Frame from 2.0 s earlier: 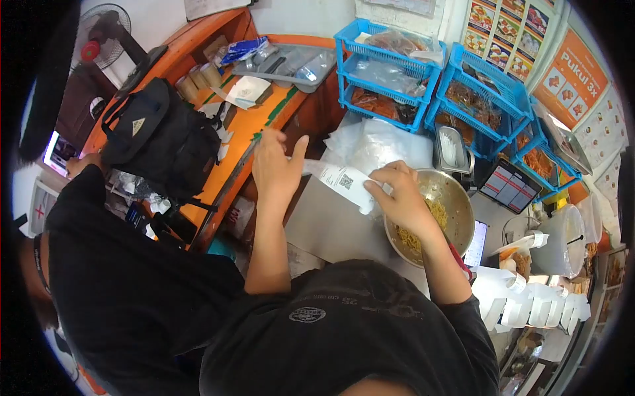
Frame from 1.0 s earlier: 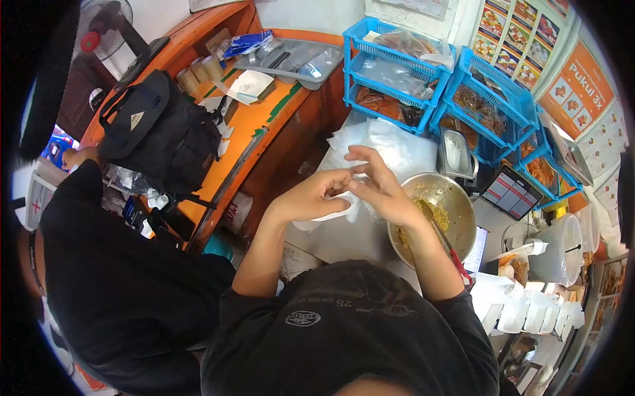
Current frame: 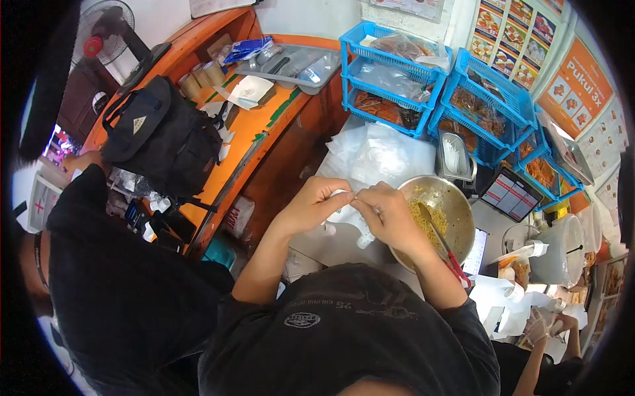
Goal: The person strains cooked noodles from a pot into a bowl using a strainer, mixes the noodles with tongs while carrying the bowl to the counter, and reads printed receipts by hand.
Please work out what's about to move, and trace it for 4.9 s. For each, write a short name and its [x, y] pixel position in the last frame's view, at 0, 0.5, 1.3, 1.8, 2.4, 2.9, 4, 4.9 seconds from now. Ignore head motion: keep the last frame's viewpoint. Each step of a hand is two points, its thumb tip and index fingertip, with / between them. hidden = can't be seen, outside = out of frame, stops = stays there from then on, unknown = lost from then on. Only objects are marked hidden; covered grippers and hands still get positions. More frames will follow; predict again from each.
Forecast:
white printed receipts: [347, 213] [332, 192] [339, 173] [325, 192] [350, 209] [350, 201] [328, 180] [340, 218]
left hand: [350, 199]/[348, 206] [340, 181]/[334, 189] [303, 155]/[301, 154] [339, 184]/[337, 181] [348, 194]/[340, 192] [340, 178]/[335, 184] [289, 172]/[287, 173] [345, 199]/[336, 197]
right hand: [355, 205]/[359, 204] [347, 199]/[351, 193] [424, 204]/[424, 209] [396, 199]/[400, 170] [358, 197]/[361, 196] [368, 190]/[370, 195] [417, 189]/[417, 187] [347, 206]/[353, 204]

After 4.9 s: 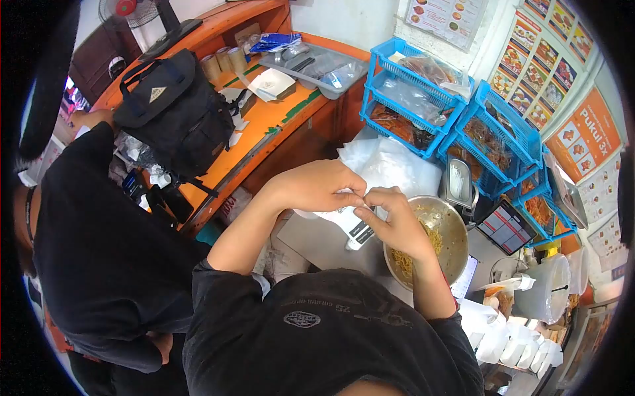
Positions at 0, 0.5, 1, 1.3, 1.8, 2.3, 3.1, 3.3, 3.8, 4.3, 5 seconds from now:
white printed receipts: [351, 222] [359, 217] [359, 213] [354, 215] [345, 186] [338, 188] [351, 230] [371, 204] [358, 231] [360, 233] [366, 226]
left hand: [360, 204]/[351, 201] [359, 192]/[351, 193] [337, 176]/[329, 180] [363, 193]/[361, 186] [297, 173]/[297, 167] [300, 167]/[300, 168] [369, 226]/[367, 224] [371, 230]/[370, 228] [359, 216]/[353, 212] [358, 214]/[353, 210] [370, 208]/[362, 208]
right hand: [360, 212]/[365, 211] [370, 209]/[375, 212] [372, 214]/[372, 210] [370, 217]/[369, 215] [418, 210]/[414, 211] [413, 209]/[409, 210] [415, 169]/[415, 164] [387, 170]/[386, 166] [369, 202]/[363, 210] [366, 223]/[363, 216] [374, 213]/[374, 210]

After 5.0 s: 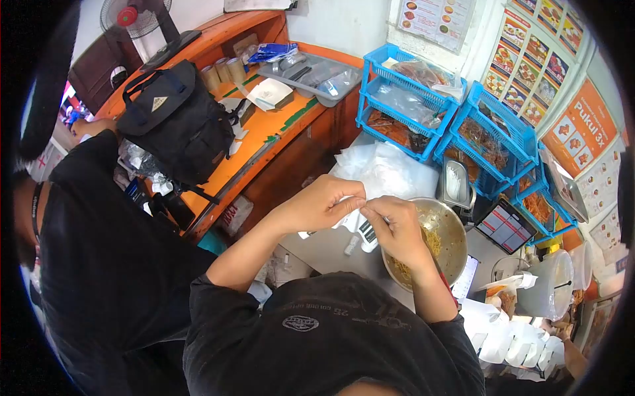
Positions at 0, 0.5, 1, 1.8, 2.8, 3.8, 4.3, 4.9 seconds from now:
white printed receipts: [359, 224] [360, 229] [353, 200] [365, 198] [385, 232] [367, 244] stops
left hand: [363, 206]/[355, 207] [360, 192]/[354, 190] [305, 198]/[304, 191] [311, 199]/[296, 192] [355, 240]/[365, 236] [356, 225]/[354, 218] [362, 224]/[357, 222] [363, 220]/[358, 222]
right hand: [366, 211]/[367, 209] [365, 222]/[363, 217] [401, 215]/[397, 215] [422, 203]/[416, 207] [418, 236]/[415, 237] [366, 236]/[362, 235] [364, 232]/[364, 230] [367, 230]/[367, 231]

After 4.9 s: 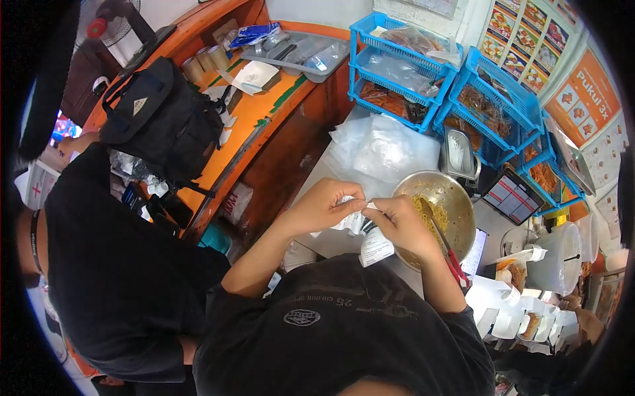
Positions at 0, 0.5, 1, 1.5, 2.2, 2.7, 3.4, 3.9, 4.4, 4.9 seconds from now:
white printed receipts: [371, 236] [403, 217] [347, 234] [436, 230] [375, 204] [357, 184] [350, 193] [344, 190] [349, 184] [424, 233]
small curled paper scrap: [349, 230] [349, 230] hidden hidden hidden [210, 191] hidden hidden hidden hidden
left hand: [363, 204]/[358, 206] [265, 141]/[270, 165] [331, 181]/[340, 168] [360, 232]/[362, 224] [238, 186]/[239, 184] [204, 196]/[201, 199] [175, 188]/[168, 191] [170, 193]/[158, 200] [172, 146]/[168, 146] [436, 213]/[453, 214]
right hand: [369, 215]/[368, 216] [401, 207]/[395, 210] [352, 219]/[342, 216] [442, 221]/[435, 218] [377, 195]/[371, 195] [360, 173]/[354, 175] [354, 183]/[349, 183] [346, 179]/[343, 181] [356, 181]/[352, 182] [432, 236]/[443, 228]

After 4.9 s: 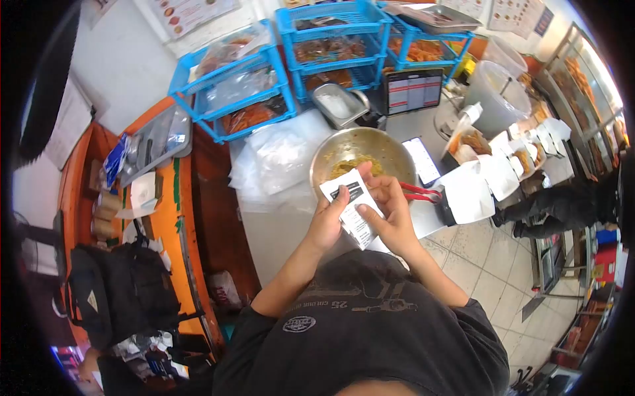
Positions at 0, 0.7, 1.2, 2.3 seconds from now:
white printed receipts: [354, 208] [407, 194] [389, 200] [401, 196]
left hand: [347, 185]/[365, 168] [398, 169]/[416, 166] [378, 164]/[394, 174] [386, 152]/[401, 150]
right hand: [362, 205]/[365, 188] [418, 212]/[416, 204] [416, 202]/[406, 205] [411, 219]/[403, 206]

